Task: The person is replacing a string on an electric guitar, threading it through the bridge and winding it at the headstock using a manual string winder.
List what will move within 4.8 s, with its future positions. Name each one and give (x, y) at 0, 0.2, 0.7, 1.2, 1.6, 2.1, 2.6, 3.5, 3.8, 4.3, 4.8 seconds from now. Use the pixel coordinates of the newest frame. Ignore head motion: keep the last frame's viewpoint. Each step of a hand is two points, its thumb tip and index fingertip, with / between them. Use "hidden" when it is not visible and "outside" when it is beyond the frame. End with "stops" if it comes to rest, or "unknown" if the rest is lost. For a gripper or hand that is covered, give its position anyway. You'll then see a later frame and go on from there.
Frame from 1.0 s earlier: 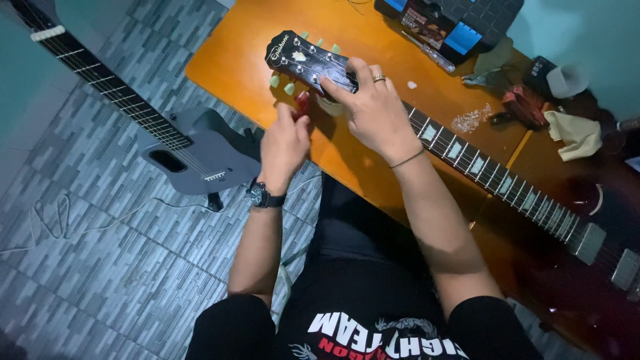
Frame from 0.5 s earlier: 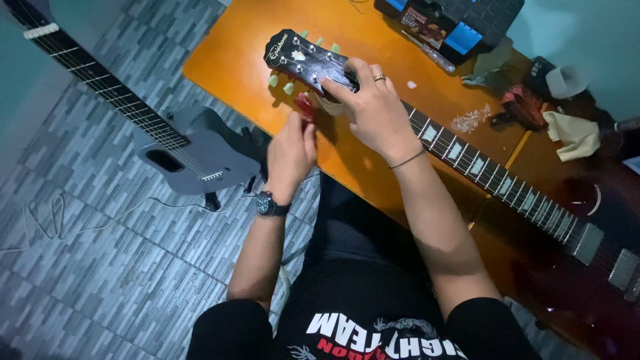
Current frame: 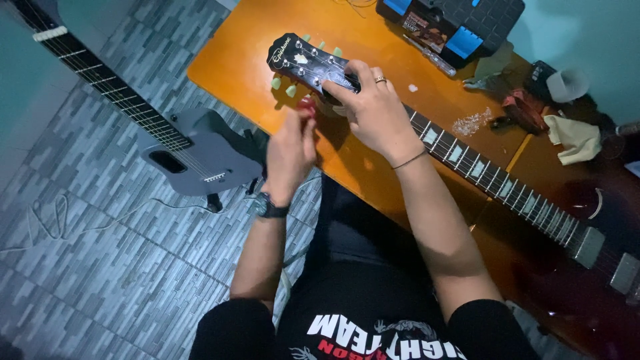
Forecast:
left hand: (310, 122)/(308, 121) (288, 110)/(286, 113) (289, 108)/(286, 112) (290, 109)/(288, 114) (299, 103)/(299, 102) (306, 107)/(306, 109) (322, 125)/(319, 126) (317, 129)/(314, 133) (319, 129)/(316, 131) (309, 127)/(299, 112) (312, 130)/(305, 119)
right hand: (354, 109)/(327, 83) (357, 110)/(327, 83) (358, 108)/(350, 85) (366, 110)/(354, 89) (379, 103)/(372, 79) (379, 106)/(373, 81) (383, 105)/(374, 84) (383, 106)/(373, 79) (380, 106)/(374, 79) (382, 110)/(375, 96) (419, 223)/(401, 240)

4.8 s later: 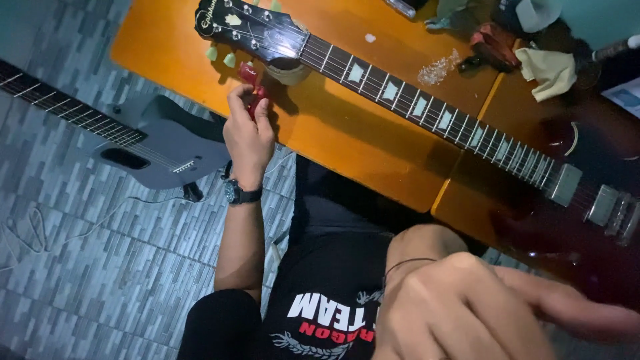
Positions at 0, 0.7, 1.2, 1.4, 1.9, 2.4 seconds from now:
red string winder: (251, 80) (253, 79) (249, 73) (249, 73) (239, 70) (273, 103)
left hand: (262, 99)/(251, 88) (261, 99)/(250, 89) (258, 96)/(257, 91) (250, 89)/(248, 84) (223, 74)/(222, 73) (252, 108)/(259, 98)
right hand: (328, 202)/(338, 216) (545, 316)/(468, 291) (337, 84)/(348, 38) (348, 80)/(349, 46) (358, 72)/(349, 45) (324, 117)/(317, 85)

